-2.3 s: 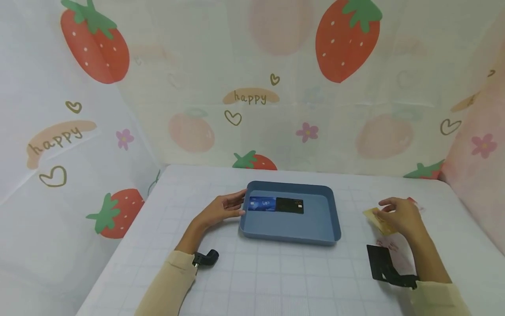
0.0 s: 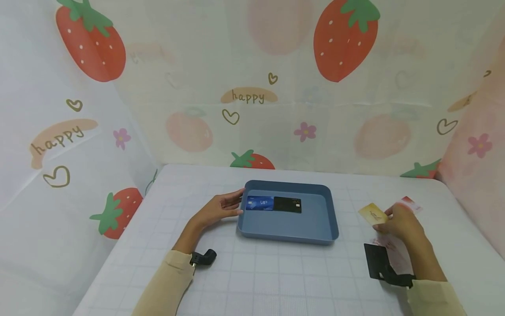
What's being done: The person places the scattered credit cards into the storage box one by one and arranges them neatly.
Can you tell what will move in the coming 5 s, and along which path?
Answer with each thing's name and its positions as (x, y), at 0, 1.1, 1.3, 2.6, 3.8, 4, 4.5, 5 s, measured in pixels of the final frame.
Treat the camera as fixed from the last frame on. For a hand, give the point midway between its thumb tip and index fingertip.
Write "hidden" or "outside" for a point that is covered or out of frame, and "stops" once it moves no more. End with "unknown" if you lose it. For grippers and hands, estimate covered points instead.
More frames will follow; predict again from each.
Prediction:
yellow credit card: (374, 216) (376, 213) (377, 213) (368, 199) (349, 201) (346, 202) (341, 203) (334, 200)
right hand: (369, 217) (374, 209) (375, 208) (366, 195) (347, 195) (344, 195) (338, 194) (330, 191)

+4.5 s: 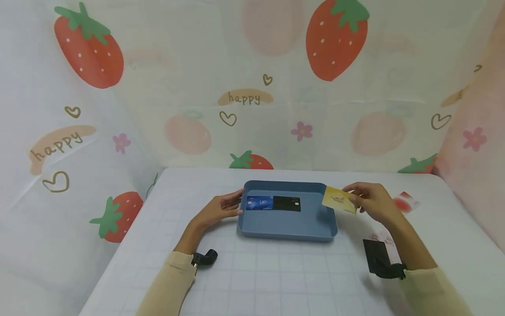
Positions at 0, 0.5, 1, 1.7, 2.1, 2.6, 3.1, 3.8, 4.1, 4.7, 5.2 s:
yellow credit card: (339, 200) (332, 198) (323, 198) (312, 200) (308, 200) (305, 200) (302, 202) (302, 203) (301, 203) (297, 202) hidden
right hand: (336, 191) (328, 189) (320, 189) (309, 191) (305, 191) (302, 192) (301, 193) (301, 194) (302, 194) (288, 193) (275, 197)

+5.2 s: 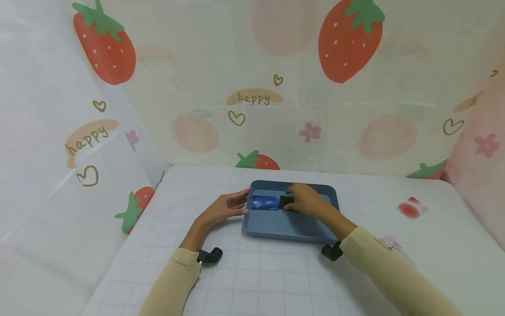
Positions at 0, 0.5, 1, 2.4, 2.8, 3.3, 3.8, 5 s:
right hand: (280, 198) (278, 201) (279, 202) (320, 199) (336, 209) (353, 226) (362, 243) (367, 254)

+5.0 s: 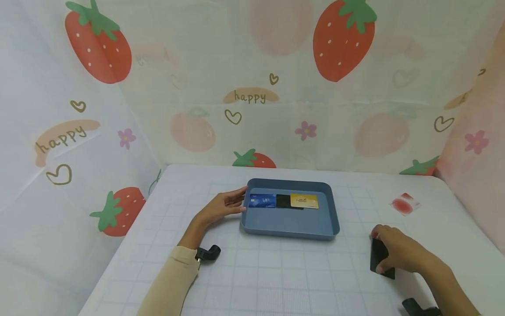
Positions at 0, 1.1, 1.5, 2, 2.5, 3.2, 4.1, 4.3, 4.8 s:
black credit card: (381, 258) (390, 261) (378, 251) (356, 234) (335, 224) (315, 217) (301, 215) (298, 215) (292, 215)
right hand: (362, 248) (376, 237) (369, 229) (352, 217) (332, 209) (315, 203) (302, 202) (299, 201) (293, 201)

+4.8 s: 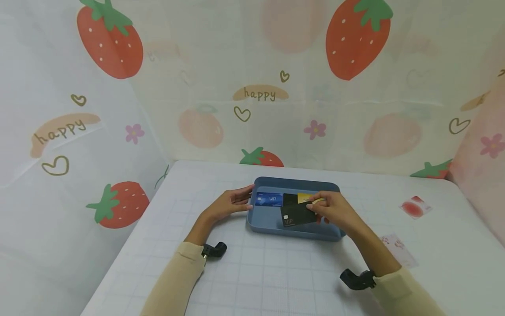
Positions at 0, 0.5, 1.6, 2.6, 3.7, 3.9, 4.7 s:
black credit card: (300, 214) (294, 214) (285, 207) (277, 211) (274, 215) (273, 215) (268, 215)
right hand: (301, 200) (295, 199) (287, 196) (280, 200) (276, 204) stops

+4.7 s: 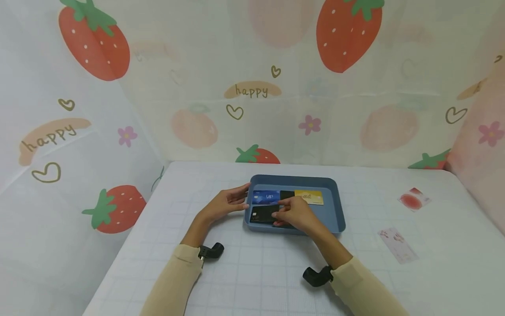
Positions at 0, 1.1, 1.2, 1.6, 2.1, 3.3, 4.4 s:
right hand: (270, 205) (270, 204) (270, 205) (270, 205) (270, 205) (291, 200) (342, 217)

